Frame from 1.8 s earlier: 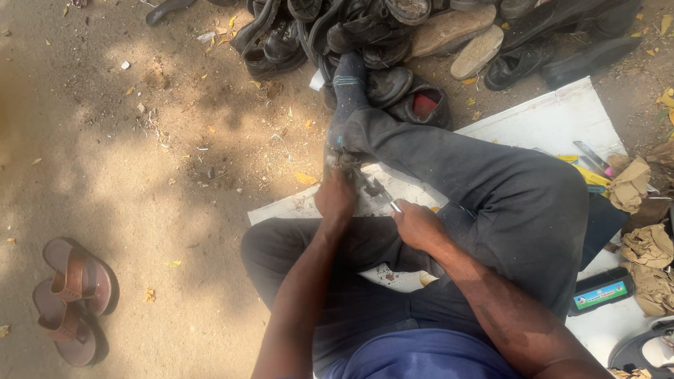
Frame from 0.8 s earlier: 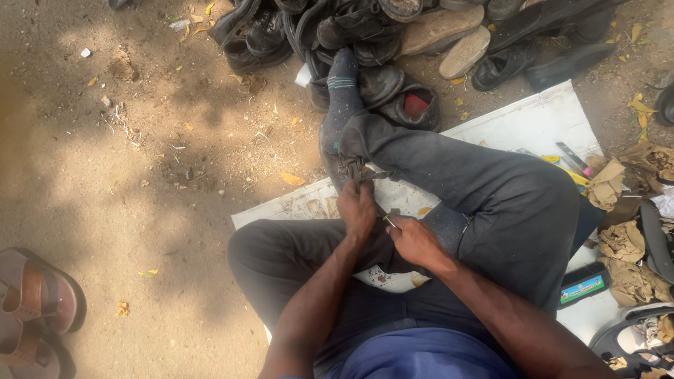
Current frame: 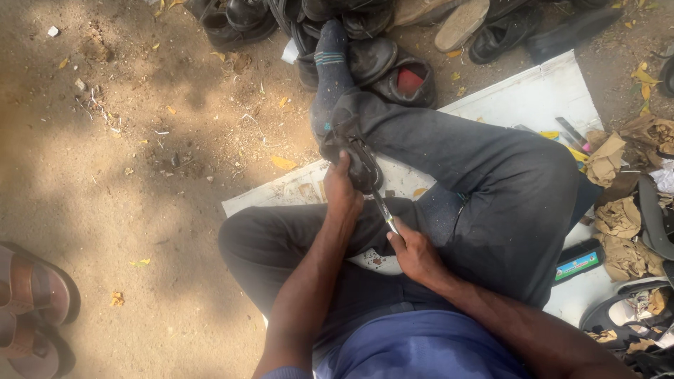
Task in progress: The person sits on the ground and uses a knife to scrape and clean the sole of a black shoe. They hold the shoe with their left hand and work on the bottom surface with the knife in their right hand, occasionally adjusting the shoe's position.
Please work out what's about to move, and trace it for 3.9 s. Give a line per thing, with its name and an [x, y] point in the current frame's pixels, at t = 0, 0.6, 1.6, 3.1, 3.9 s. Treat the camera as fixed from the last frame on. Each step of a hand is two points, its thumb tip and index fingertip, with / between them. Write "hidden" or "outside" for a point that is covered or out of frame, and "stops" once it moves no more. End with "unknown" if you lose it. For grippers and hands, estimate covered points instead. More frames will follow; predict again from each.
knife: [388, 216] [399, 205] [372, 201] [363, 211] [372, 210]
left hand: [342, 153]/[351, 149] [361, 158]/[368, 160] [366, 195]/[360, 190] [367, 163]/[359, 163] [351, 186]/[350, 183]
right hand: [390, 233]/[391, 216] [407, 224]/[405, 206] [375, 203]/[372, 212] [360, 210]/[356, 213] [371, 222]/[373, 230]

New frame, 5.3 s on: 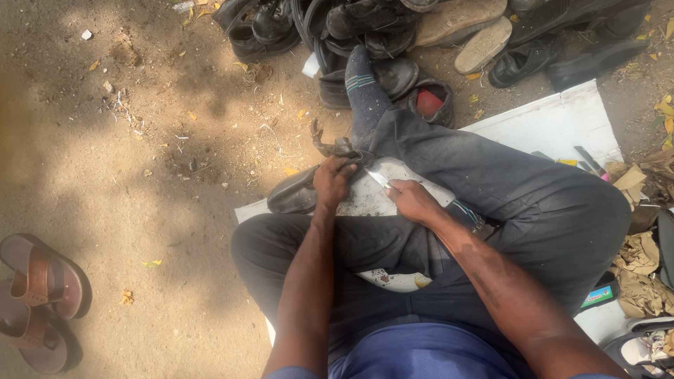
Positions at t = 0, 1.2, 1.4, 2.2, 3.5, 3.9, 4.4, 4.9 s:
knife: [382, 182] [354, 187] [360, 209] [362, 213] [363, 193] [366, 202] [377, 207] [370, 209]
black lace-up shoe: [318, 181] [323, 178] [321, 180] [322, 176] [345, 154] [349, 153] [355, 158] [354, 156]
left hand: [354, 167]/[351, 162] [340, 162]/[342, 158] [336, 163]/[338, 158] [328, 186]/[323, 183] [357, 166]/[347, 177] [354, 159]/[353, 174] [355, 160]/[359, 171] [347, 156]/[353, 163]
right hand: [387, 190]/[389, 195] [353, 195]/[356, 202] [361, 221]/[364, 219] [368, 229]/[370, 223] [362, 201]/[365, 204] [364, 208]/[365, 217] [381, 213]/[374, 216] [374, 220]/[373, 227]

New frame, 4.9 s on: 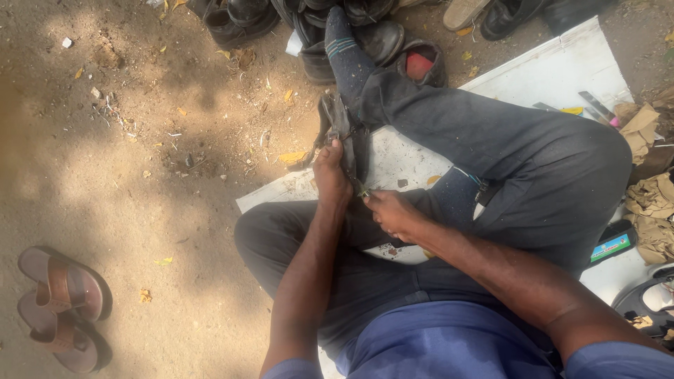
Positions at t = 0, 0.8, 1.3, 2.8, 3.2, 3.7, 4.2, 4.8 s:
knife: [362, 192] [351, 206] [348, 237] [320, 189] [369, 185] [350, 179] [345, 178] [351, 177]
black lace-up shoe: [340, 139] [337, 145] [319, 140] [281, 175] [233, 203] [274, 172] [272, 174] [266, 178]
left hand: [333, 140]/[339, 146] [312, 139]/[323, 129] [321, 140]/[315, 135] [300, 159]/[295, 167] [197, 203]/[197, 197] [321, 161]/[309, 147] [319, 172]/[319, 155] [322, 171]/[308, 150]
right hand: [367, 202]/[367, 209] [350, 207]/[348, 220] [360, 252]/[361, 261] [328, 197]/[321, 190] [383, 197]/[372, 183] [367, 190]/[358, 179] [367, 184]/[354, 179] [364, 187]/[358, 174]

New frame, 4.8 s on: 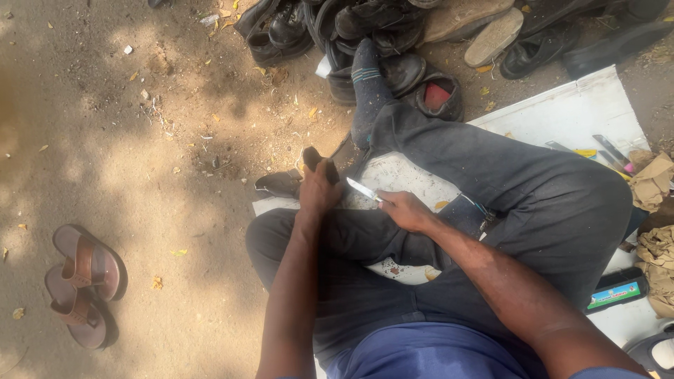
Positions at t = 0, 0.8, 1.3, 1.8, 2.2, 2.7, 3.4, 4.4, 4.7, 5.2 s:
knife: [368, 192] [368, 186] [372, 189] [370, 191] [381, 170] [388, 166] [395, 144] [376, 172] [372, 187] [379, 184]
black lace-up shoe: [286, 183] [251, 196] hidden hidden hidden hidden hidden [334, 165] [342, 157] [338, 159]
black stitched shoe sole: [348, 163] [348, 163] [348, 163] [348, 163] [346, 178] [332, 172] hidden hidden hidden hidden
dark leather strip: [317, 163] [299, 154] [301, 109] hidden hidden hidden hidden hidden hidden hidden
left hand: [340, 183]/[329, 161] [287, 193]/[292, 163] [288, 145]/[304, 107] outside [326, 185]/[315, 184] [313, 173]/[306, 182] outside [327, 180]/[327, 170] [352, 155]/[351, 148] [337, 172]/[337, 168]
right hand: [379, 202]/[375, 189] [385, 204]/[381, 189] [383, 204]/[380, 187] [384, 208]/[380, 192] [391, 190]/[390, 174] [401, 190]/[400, 171] [406, 164]/[408, 147] [389, 193]/[388, 173] [386, 206]/[382, 185] [391, 202]/[391, 186]

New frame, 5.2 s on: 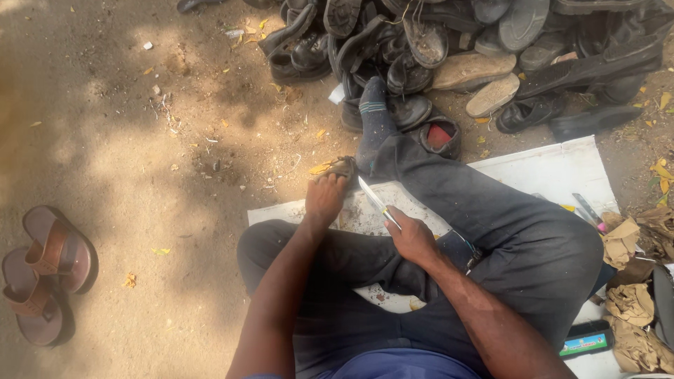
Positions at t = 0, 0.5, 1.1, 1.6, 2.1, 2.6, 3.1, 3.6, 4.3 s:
knife: [378, 202] [350, 173] [355, 189] [360, 206] [359, 195] [358, 209] [355, 207] [381, 217] [392, 204]
black lace-up shoe: [341, 174] [343, 171] [345, 173] [348, 174] [350, 173] [352, 171] [353, 175] [355, 172] [360, 158]
left hand: [338, 187]/[338, 183] [345, 187]/[347, 183] [346, 178]/[347, 172] [345, 178]/[345, 173] [347, 185]/[346, 183] [346, 179]/[347, 179] [347, 178]/[350, 176] [344, 197]/[351, 198] [365, 176]/[365, 180]
right hand: [387, 221]/[389, 206] [356, 192]/[359, 174] [362, 214]/[368, 196] [363, 226]/[369, 210] [364, 210]/[364, 217] [358, 220]/[357, 223] [353, 218]/[354, 220] [383, 237]/[385, 241] [394, 218]/[390, 223]

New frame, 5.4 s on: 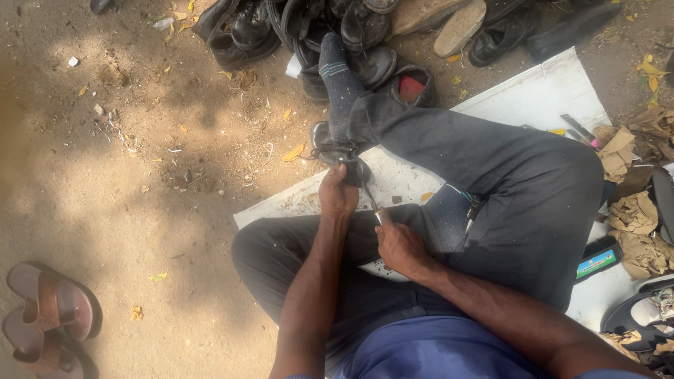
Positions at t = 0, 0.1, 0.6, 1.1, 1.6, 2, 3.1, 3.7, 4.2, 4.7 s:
knife: [374, 205] [373, 197] [366, 199] [384, 170] [373, 162] [455, 126] [398, 174] [375, 179] [369, 186] [367, 167]
black lace-up shoe: [337, 153] [339, 153] [339, 159] [333, 149] [336, 153] [341, 149] [322, 149] [320, 152] [321, 155] [307, 161]
left hand: [343, 165]/[349, 153] [339, 166]/[344, 152] [334, 175]/[345, 166] [371, 171]/[353, 171] [372, 196]/[366, 197] [369, 207]/[368, 189] [363, 159]/[359, 149] [353, 176]/[352, 157] [353, 171]/[351, 154] [351, 149]/[340, 155]
right hand: [375, 227]/[382, 208] [376, 219]/[381, 201] [364, 208]/[366, 209] [387, 191]/[388, 178] [372, 183]/[377, 177] [455, 171]/[461, 152] [405, 201]/[401, 192] [381, 187]/[383, 191] [368, 194]/[371, 193] [371, 176]/[373, 174]

